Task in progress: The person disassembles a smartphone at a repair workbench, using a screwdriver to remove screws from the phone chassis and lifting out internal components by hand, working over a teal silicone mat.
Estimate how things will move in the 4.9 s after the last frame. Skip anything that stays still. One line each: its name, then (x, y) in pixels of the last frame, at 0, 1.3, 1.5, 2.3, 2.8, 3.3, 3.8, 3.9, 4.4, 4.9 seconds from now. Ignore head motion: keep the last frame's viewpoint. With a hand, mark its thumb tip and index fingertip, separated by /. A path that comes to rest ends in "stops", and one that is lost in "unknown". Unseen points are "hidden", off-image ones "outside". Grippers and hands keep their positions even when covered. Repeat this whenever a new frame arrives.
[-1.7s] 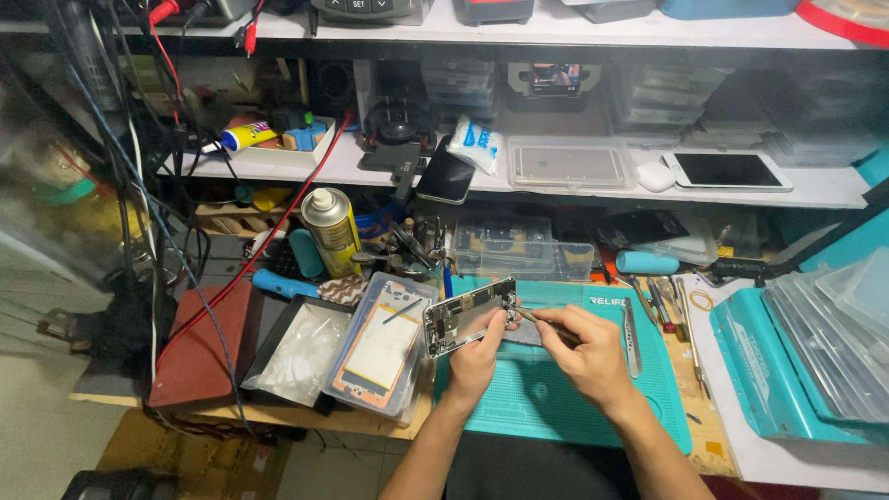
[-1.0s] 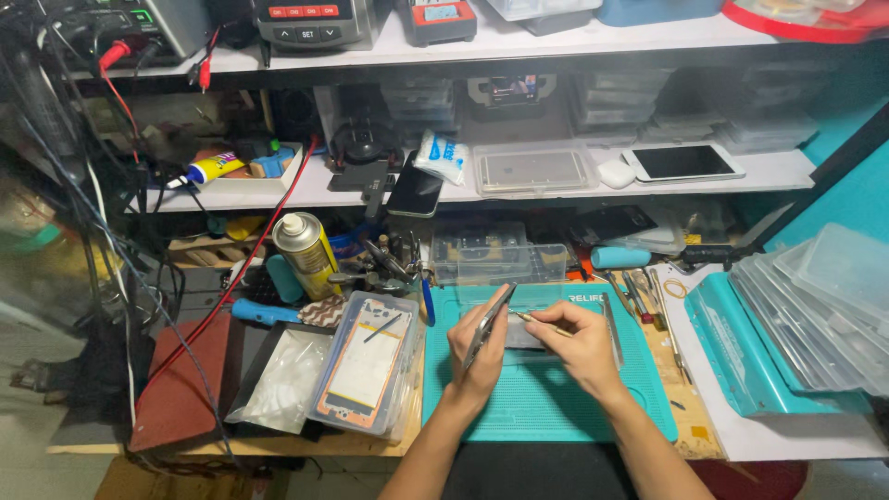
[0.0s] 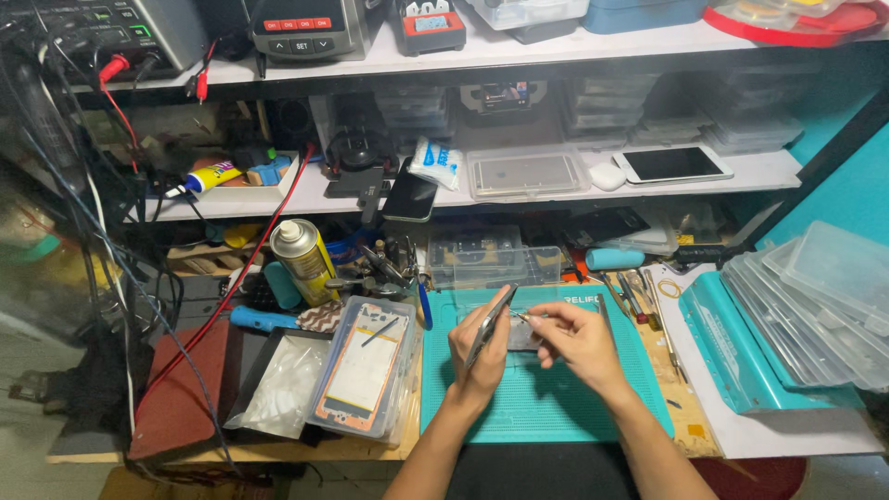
open smartphone chassis: (489, 325) (490, 325) (488, 325) (459, 318) (438, 318) (433, 320) (430, 320) (432, 320) (437, 320) (439, 325)
thin metal precision screwdriver: (545, 322) (547, 327) (541, 323) (551, 324) (556, 325) (558, 303) (537, 302) (550, 306) (531, 334) (531, 335)
left hand: (504, 308)/(505, 285) (506, 309)/(505, 285) (505, 307)/(505, 284) (478, 314)/(499, 308) (475, 323)/(483, 307) (463, 322)/(474, 309) (463, 321)/(473, 309) (465, 320)/(476, 308) (467, 317)/(483, 302) (468, 318)/(484, 305)
right hand: (539, 319)/(529, 320) (537, 324)/(527, 316) (538, 324)/(526, 316) (544, 327)/(538, 315) (561, 319)/(539, 309) (546, 309)/(538, 304) (532, 310)/(525, 306) (538, 312)/(532, 305) (524, 338)/(516, 325) (521, 339)/(515, 326)

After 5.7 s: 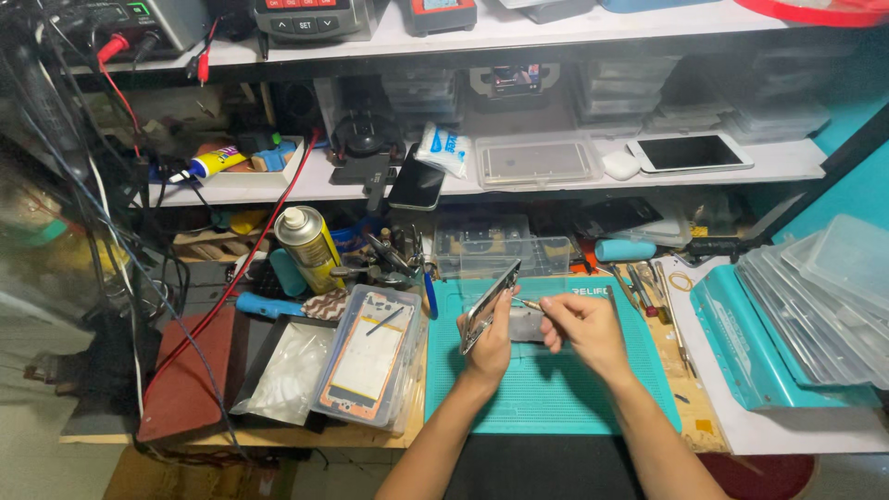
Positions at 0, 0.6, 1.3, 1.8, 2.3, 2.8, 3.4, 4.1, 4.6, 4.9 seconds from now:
open smartphone chassis: (489, 304) (485, 296) (480, 303) (478, 304) (477, 304) (477, 305) (463, 292) stops
thin metal precision screwdriver: (539, 307) (540, 299) (541, 304) (540, 308) (539, 307) (539, 307) (586, 292) (544, 280) (549, 300) (548, 300)
left hand: (506, 294)/(513, 286) (502, 288)/(505, 274) (495, 291)/(499, 278) (494, 292)/(497, 278) (493, 292)/(497, 277) (494, 293)/(498, 280) (490, 288)/(505, 276) (482, 285)/(501, 276) (487, 284)/(508, 275) (488, 284)/(510, 276)
right hand: (543, 306)/(537, 310) (541, 296)/(532, 300) (535, 303)/(525, 298) (532, 309)/(525, 298) (531, 307)/(525, 296) (530, 308)/(524, 298) (577, 298)/(571, 282) (538, 282)/(538, 281) (543, 300)/(536, 289) (540, 301)/(534, 291)

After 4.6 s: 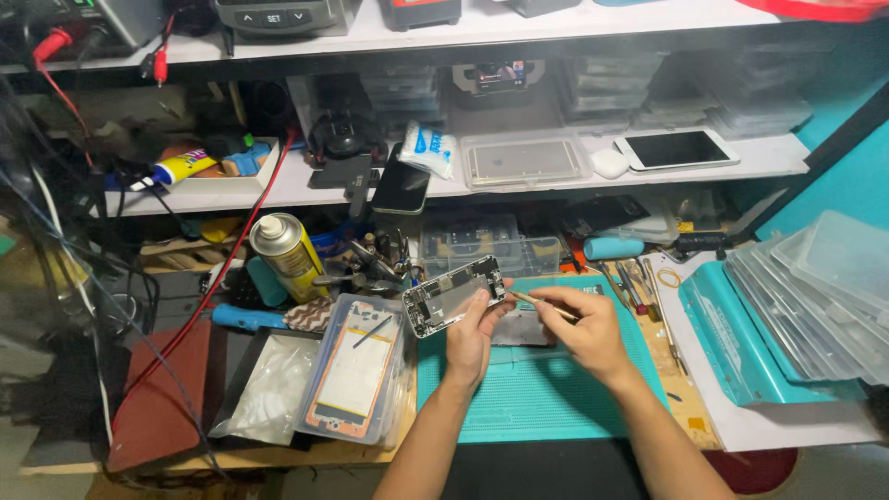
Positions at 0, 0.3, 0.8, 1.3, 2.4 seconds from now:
open smartphone chassis: (453, 296) (454, 296) (455, 299) (470, 313) (464, 317)
thin metal precision screwdriver: (546, 307) (545, 308) (544, 310) (539, 315) (527, 317)
left hand: (481, 292)/(502, 281) (482, 292)/(504, 282) (483, 295)/(502, 284) (497, 303)/(500, 285) (486, 306)/(492, 289)
right hand: (540, 307)/(532, 296) (537, 309)/(530, 298) (535, 310)/(530, 298) (531, 309)/(524, 306) (518, 317)/(513, 307)

